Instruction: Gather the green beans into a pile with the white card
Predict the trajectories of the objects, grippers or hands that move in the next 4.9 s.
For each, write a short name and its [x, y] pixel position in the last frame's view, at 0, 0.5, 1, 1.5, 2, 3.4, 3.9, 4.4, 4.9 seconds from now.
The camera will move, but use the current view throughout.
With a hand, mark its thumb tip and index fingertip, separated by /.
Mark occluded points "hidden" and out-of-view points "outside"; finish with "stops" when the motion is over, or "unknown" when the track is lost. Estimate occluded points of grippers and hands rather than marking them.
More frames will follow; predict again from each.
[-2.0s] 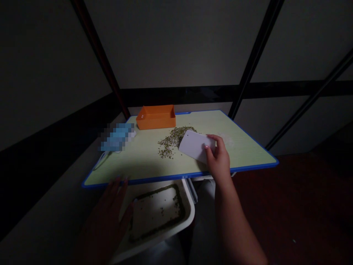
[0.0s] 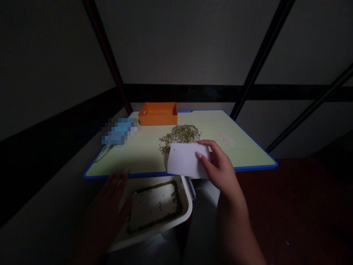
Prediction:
white card: [188, 160] [176, 155] [166, 158] [188, 149] [191, 148] [190, 148] stops
right hand: [200, 154]/[198, 144] [186, 153]/[184, 143] [180, 154]/[175, 143] [199, 148]/[199, 138] stops

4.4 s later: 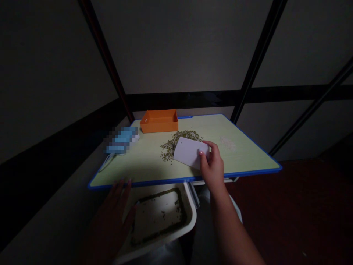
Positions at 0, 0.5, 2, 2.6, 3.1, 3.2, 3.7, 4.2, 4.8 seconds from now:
white card: [191, 153] [191, 152] [191, 153] [190, 152] [190, 153] [190, 154] [183, 159] [177, 164] [184, 154]
right hand: [202, 152]/[202, 143] [201, 152]/[201, 143] [201, 153]/[201, 144] [200, 152]/[201, 144] [201, 152]/[201, 144] [201, 153]/[201, 145] [194, 156]/[194, 148] [189, 158]/[189, 150] [195, 155]/[195, 147]

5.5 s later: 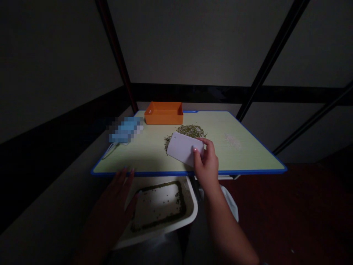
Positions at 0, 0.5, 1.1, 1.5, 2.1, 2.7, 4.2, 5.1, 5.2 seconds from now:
white card: [185, 149] [190, 148] [189, 148] [188, 147] [187, 149] [184, 148] [160, 158] [196, 144] [194, 145]
right hand: [196, 150]/[196, 141] [200, 149]/[201, 141] [199, 148]/[200, 140] [198, 148]/[199, 140] [198, 150]/[198, 141] [195, 149]/[195, 140] [171, 155]/[169, 146] [206, 145]/[206, 137] [204, 146]/[204, 138]

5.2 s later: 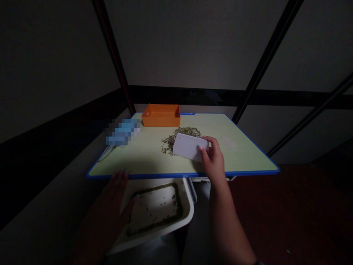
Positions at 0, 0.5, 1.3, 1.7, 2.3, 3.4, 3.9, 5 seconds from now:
white card: [191, 147] [187, 149] [191, 152] [187, 152] [181, 155] [186, 152] [183, 153] [173, 157]
right hand: [201, 148]/[201, 140] [197, 148]/[197, 141] [202, 150]/[203, 142] [198, 150]/[198, 142] [192, 153]/[191, 145] [196, 151]/[197, 144] [194, 152]/[195, 143] [185, 155]/[184, 145]

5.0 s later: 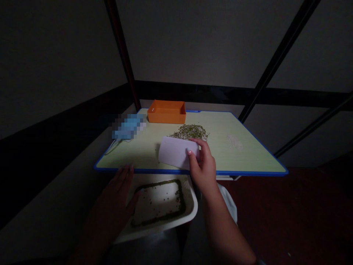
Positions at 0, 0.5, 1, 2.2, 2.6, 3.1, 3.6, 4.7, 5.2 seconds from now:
white card: [179, 153] [177, 153] [178, 155] [172, 157] [172, 156] [189, 150] [172, 142] [174, 151] [162, 157]
right hand: [190, 152]/[189, 142] [188, 153]/[187, 142] [189, 154]/[187, 144] [184, 155]/[182, 145] [183, 155]/[182, 145] [198, 151]/[199, 140] [176, 149]/[169, 140] [189, 154]/[178, 149] [176, 158]/[169, 144]

